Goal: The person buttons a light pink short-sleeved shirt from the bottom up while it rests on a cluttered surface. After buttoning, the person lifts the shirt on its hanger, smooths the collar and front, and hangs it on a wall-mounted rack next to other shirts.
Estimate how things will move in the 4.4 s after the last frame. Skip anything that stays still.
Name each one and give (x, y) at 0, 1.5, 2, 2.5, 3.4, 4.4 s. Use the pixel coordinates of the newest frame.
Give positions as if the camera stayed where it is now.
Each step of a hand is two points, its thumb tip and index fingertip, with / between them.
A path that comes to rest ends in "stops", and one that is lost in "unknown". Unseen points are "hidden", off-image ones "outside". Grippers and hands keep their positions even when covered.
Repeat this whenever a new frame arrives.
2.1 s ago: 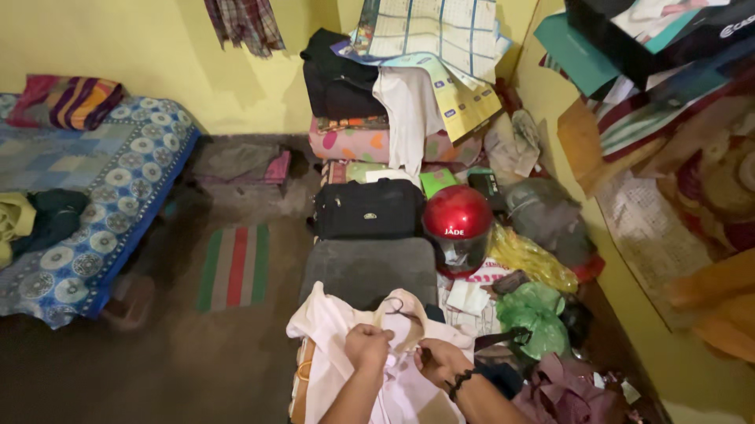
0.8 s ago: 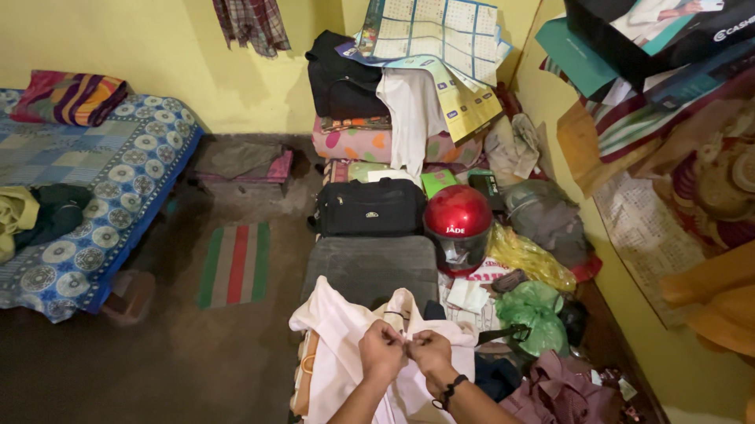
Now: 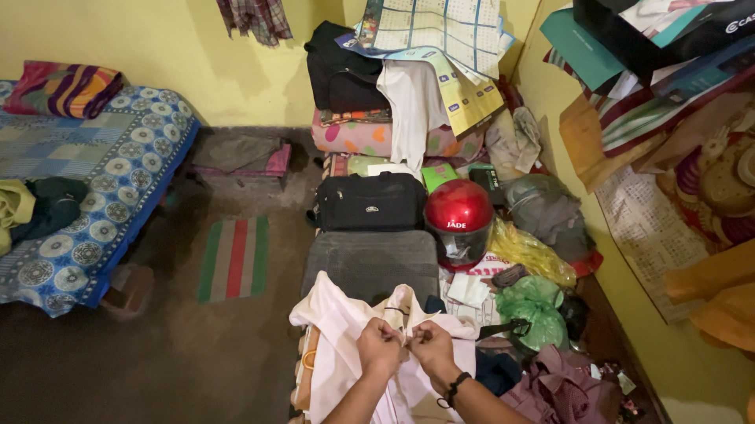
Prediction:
left hand: (397, 335)/(390, 334) (406, 335)/(385, 327) (421, 328)/(413, 317) (423, 328)/(426, 319) (422, 346)/(419, 334) (417, 329)/(424, 325)
right hand: (408, 341)/(412, 335) (411, 340)/(421, 339) (426, 326)/(430, 326) (431, 328)/(429, 321) (426, 330)/(428, 332) (428, 328)/(431, 325)

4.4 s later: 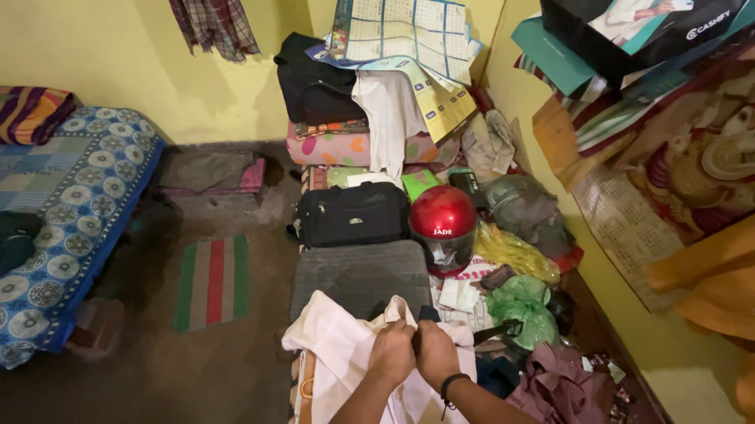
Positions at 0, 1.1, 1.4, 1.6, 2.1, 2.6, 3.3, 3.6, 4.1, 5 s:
light pink short-sleeved shirt with black hanger: (382, 379) (386, 382) (387, 381) (388, 381) (389, 378) (398, 375) (399, 349) (390, 353) (392, 351) (395, 363)
left hand: (407, 343)/(413, 338) (413, 342)/(406, 336) (410, 343)/(404, 336) (408, 341)/(404, 338) (401, 337)/(403, 329) (404, 310)/(404, 310) (393, 258)/(391, 254) (404, 253)/(402, 251) (393, 223)/(391, 218) (403, 235)/(401, 226)
right hand: (418, 340)/(420, 336) (415, 344)/(420, 344) (413, 350)/(418, 345) (413, 347)/(418, 343) (416, 338)/(421, 320) (421, 335)/(425, 310) (443, 283)/(453, 276) (398, 294)/(412, 293) (398, 349)/(400, 350) (411, 262)/(409, 235)

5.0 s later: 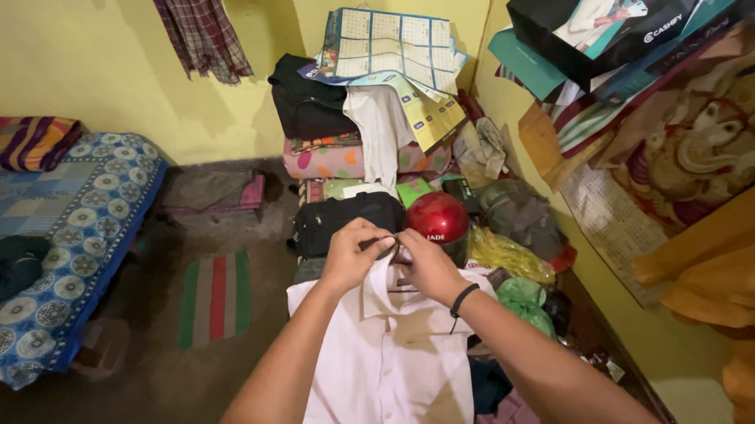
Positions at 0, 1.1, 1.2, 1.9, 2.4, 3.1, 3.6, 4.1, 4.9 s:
light pink short-sleeved shirt with black hanger: (387, 365) (383, 361) (383, 360) (385, 350) (384, 331) (392, 340) (392, 346) (386, 355) (382, 362)
left hand: (392, 241)/(390, 233) (384, 215)/(382, 208) (379, 208)/(376, 204) (374, 238)/(354, 216) (358, 245)/(350, 244) (350, 274)/(344, 271) (397, 310)/(383, 293) (442, 343)/(426, 315) (461, 313)/(459, 312)
right hand: (402, 268)/(398, 242) (399, 258)/(407, 240) (403, 254)/(414, 241) (418, 238)/(431, 239) (418, 237)/(429, 235) (432, 277)/(433, 261) (432, 317)/(434, 301) (469, 320)/(470, 300) (466, 299)/(464, 293)

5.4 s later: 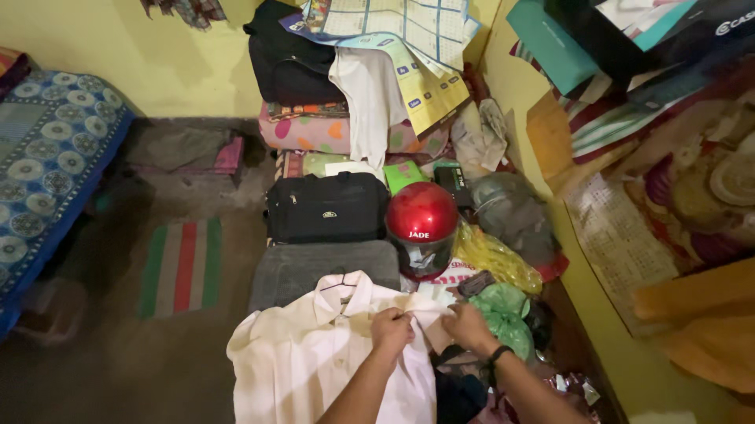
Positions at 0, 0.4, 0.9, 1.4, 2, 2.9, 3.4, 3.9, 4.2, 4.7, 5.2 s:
light pink short-sleeved shirt with black hanger: (335, 369) (333, 377) (333, 369) (341, 353) (354, 345) (347, 328) (308, 387) outside outside outside outside
left hand: (412, 313)/(412, 321) (427, 349)/(419, 319) (381, 362)/(385, 352) (317, 309)/(314, 301) (344, 289)/(348, 276) (353, 231)/(351, 232) (313, 73)/(310, 48) (366, 106)/outside unknown
right hand: (442, 317)/(446, 311) (434, 307)/(431, 313) (406, 350)/(409, 334) (390, 322)/(389, 310) (382, 350)/(384, 338) (388, 271)/(388, 250) (426, 206)/(450, 177) unknown

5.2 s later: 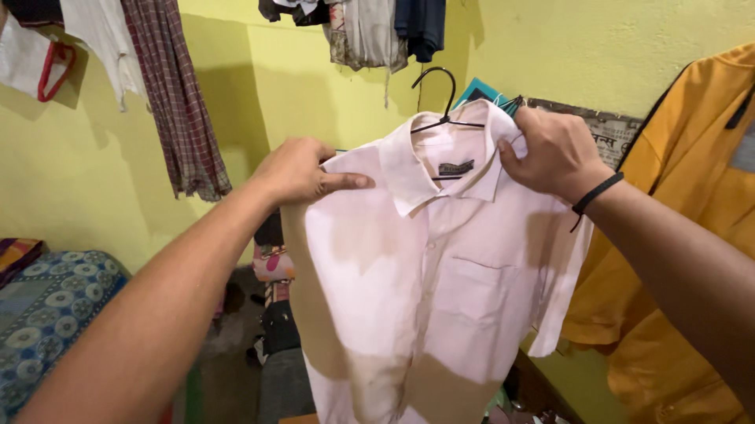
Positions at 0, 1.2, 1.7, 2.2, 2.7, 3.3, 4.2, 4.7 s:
light pink short-sleeved shirt with black hanger: (422, 283) (412, 288) (441, 299) (414, 302) (412, 295) (427, 287) (518, 288) outside
left hand: (371, 183)/(335, 180) (382, 167)/(383, 145) (387, 133)/(387, 139) (440, 107)/(441, 101) (435, 89)/(434, 82) (435, 72)/(434, 63) (590, 69)/(588, 69) outside
right hand: (501, 139)/(524, 131) (510, 161)/(520, 158) (509, 163)/(520, 160) (502, 170)/(500, 157) (515, 164)/(521, 163) (568, 152)/(568, 158) (641, 158)/(647, 159) outside

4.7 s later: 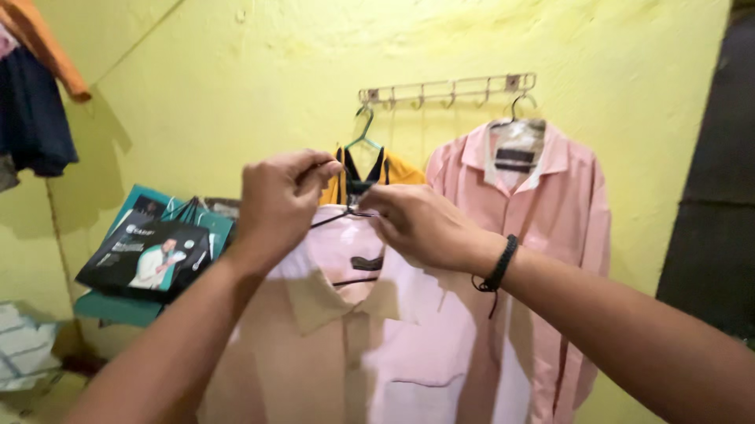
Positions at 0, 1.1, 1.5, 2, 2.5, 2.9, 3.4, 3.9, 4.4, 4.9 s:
light pink short-sleeved shirt with black hanger: (360, 353) (473, 253) (448, 233) (450, 221) (452, 218) (453, 218) (453, 222) (445, 217) (445, 223) (440, 238)
left hand: (336, 163)/(330, 159) (424, 154)/(418, 155) (407, 144)/(395, 147) (411, 128)/(409, 133) (413, 125)/(410, 128) (414, 128)/(407, 133) (414, 143)/(404, 145) (422, 144)/(414, 125) (417, 147)/(406, 130) (375, 169)/(369, 173)
right hand: (370, 220)/(362, 206) (503, 147)/(512, 147) (482, 149)/(489, 125) (495, 128)/(487, 111) (495, 126)/(489, 111) (490, 126)/(486, 115) (481, 134)/(480, 124) (474, 135)/(474, 117) (521, 170)/(520, 143) (572, 203)/(569, 199)

